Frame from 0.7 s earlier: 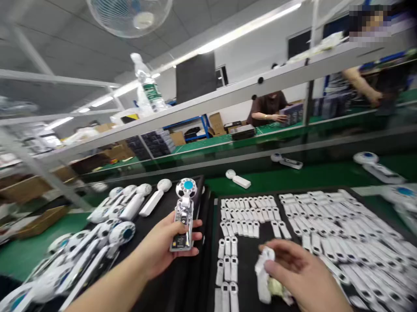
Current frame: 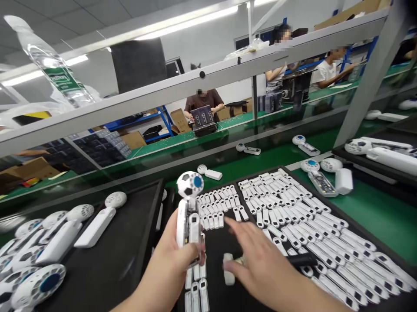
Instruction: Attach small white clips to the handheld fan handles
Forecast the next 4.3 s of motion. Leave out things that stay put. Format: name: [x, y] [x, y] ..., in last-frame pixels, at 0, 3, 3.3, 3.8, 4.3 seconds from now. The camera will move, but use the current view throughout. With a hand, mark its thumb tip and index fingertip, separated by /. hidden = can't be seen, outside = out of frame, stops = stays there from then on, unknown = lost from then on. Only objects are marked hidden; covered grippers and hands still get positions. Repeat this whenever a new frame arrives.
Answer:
white soccer-ball handheld fan: [188, 212] [189, 186] stops
white handheld fan: [100, 221] hidden [110, 213] [204, 231] [215, 225]
padded hammer with black handle: [264, 263] [255, 267] stops
small white clip: hidden [247, 236] [237, 223] [243, 250] [221, 242]
right hand: [232, 264]/[227, 226] [256, 235]/[241, 234] [241, 224]/[235, 222] [240, 246]/[232, 233] [212, 248]/[217, 235]

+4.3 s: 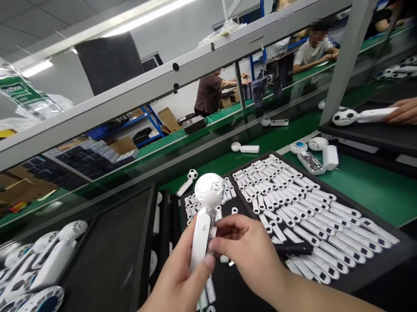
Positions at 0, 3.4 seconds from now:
white handheld fan: [205, 221] [165, 189]
white handheld fan with blue center: [39, 302] [72, 279]
small white clip: [234, 212] [221, 238]
left hand: [211, 251]/[204, 217] [122, 278]/[120, 241]
right hand: [204, 244]/[209, 230] [218, 243]/[211, 237]

